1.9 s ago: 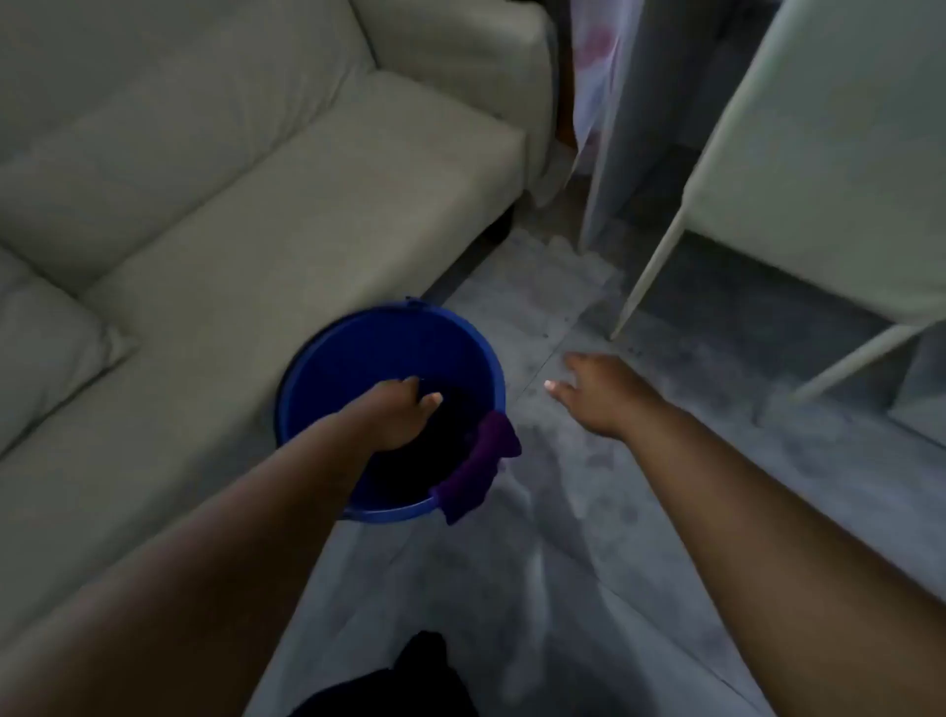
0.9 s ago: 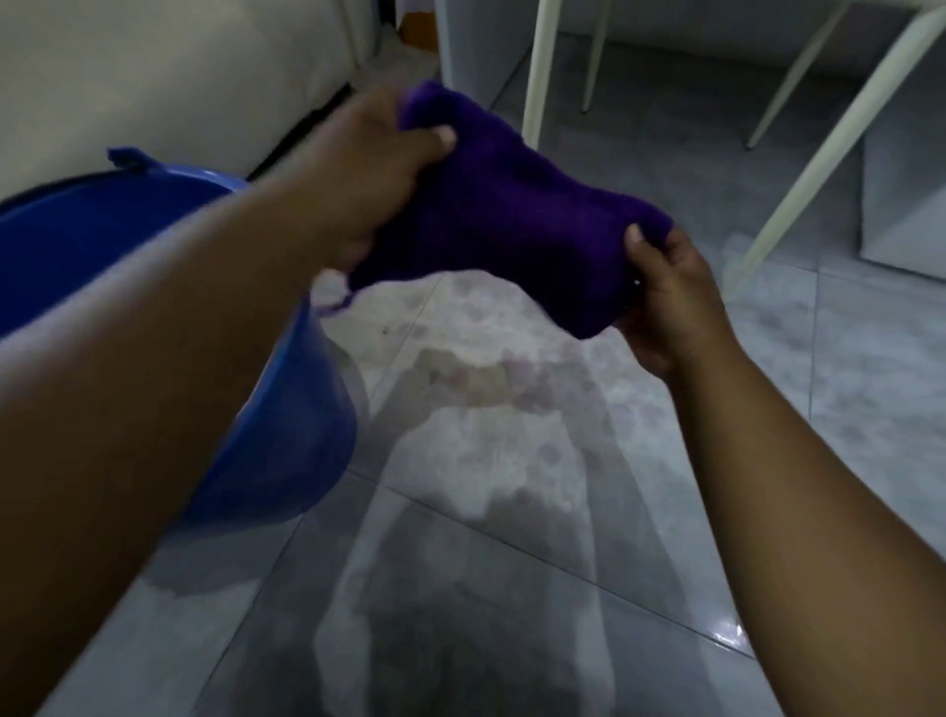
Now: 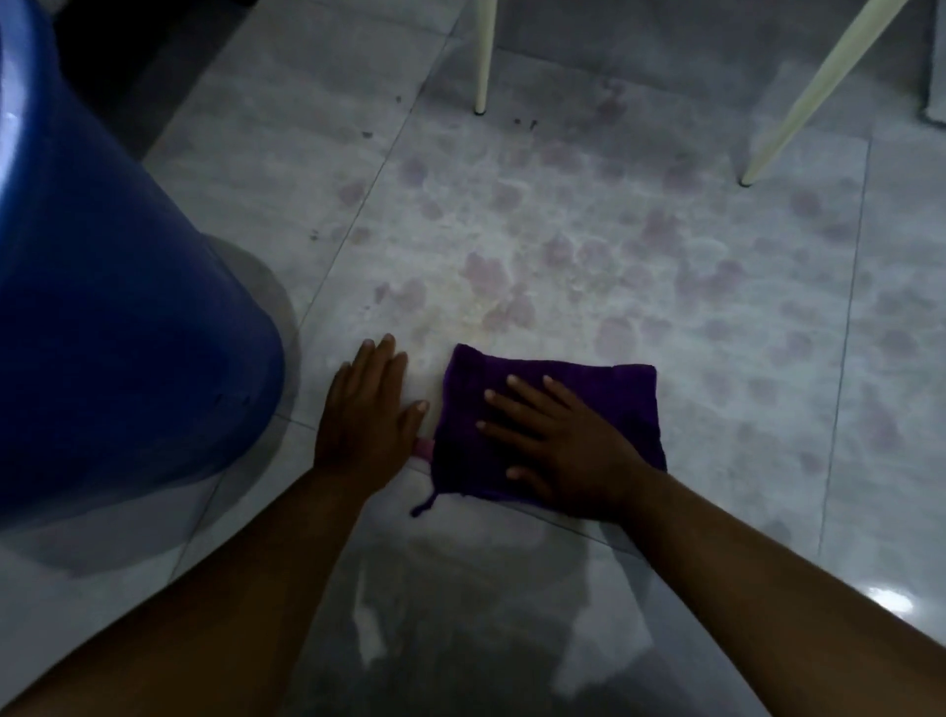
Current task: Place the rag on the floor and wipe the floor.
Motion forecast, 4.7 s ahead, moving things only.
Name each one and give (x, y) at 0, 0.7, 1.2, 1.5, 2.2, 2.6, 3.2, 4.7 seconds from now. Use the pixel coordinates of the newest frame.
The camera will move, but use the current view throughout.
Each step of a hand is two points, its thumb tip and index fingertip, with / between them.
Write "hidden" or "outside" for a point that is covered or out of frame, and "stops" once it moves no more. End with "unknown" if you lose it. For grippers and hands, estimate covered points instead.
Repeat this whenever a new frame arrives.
purple rag: (547, 429) (454, 351) (487, 227) (430, 327) (414, 242) (377, 113) (360, 150) (575, 79)
left hand: (418, 402)/(399, 358) (367, 359)/(334, 323) (379, 369)/(343, 331) (376, 336)/(336, 299) (424, 320)/(372, 278) (426, 312)/(375, 277) (428, 320)/(375, 278) (521, 239)/(485, 193)
right hand: (512, 472)/(489, 427) (405, 380)/(398, 327) (435, 235)/(452, 187) (390, 371)/(371, 323) (387, 270)/(367, 242) (334, 126)/(339, 90) (326, 177)/(317, 142) (526, 84)/(541, 49)

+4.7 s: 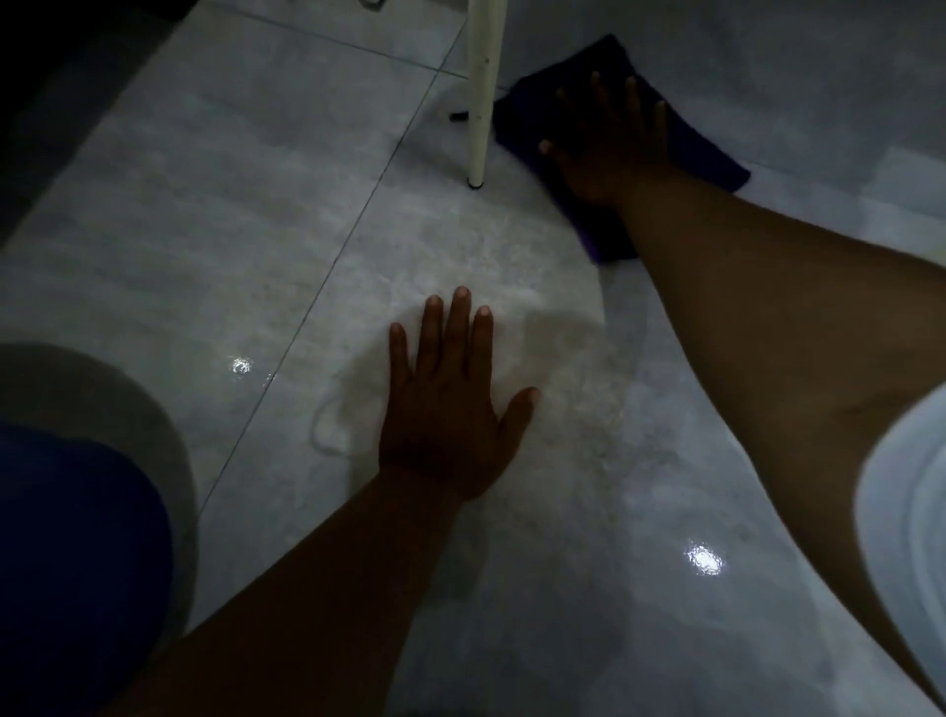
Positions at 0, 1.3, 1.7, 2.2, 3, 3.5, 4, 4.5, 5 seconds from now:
purple rag: (613, 148) (650, 586) outside outside outside outside outside outside outside
left hand: (529, 386)/(479, 309) (523, 391)/(480, 313) (618, 486)/(584, 397) (661, 538)/(624, 443) (826, 457)/(804, 373) (828, 461)/(806, 373) (824, 457)/(801, 371) (813, 453)/(787, 368) (852, 527)/(823, 422)
right hand: (542, 146)/(563, 95) (589, 639)/(566, 539) (882, 603)/(886, 492) outside outside outside outside outside outside

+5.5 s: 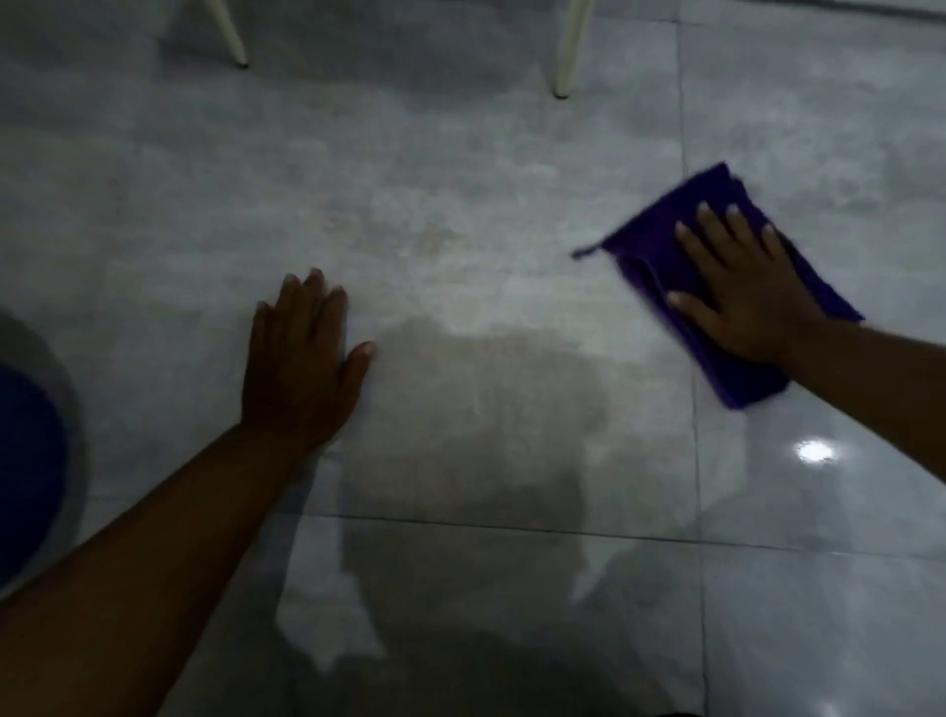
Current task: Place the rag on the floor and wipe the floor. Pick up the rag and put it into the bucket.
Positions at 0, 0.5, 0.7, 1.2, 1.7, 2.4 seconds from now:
purple rag: (727, 284) (512, 398) (521, 226) (383, 407) (445, 409) hidden
left hand: (365, 343)/(334, 294) (248, 361)/(220, 312) (253, 360)/(224, 308) (221, 358)/(203, 324) (375, 401)/(353, 392) unknown
right hand: (670, 289)/(680, 230) (497, 454)/(447, 398) (464, 251)/(469, 185) (364, 462)/(320, 402) (465, 370)/(541, 368) unknown

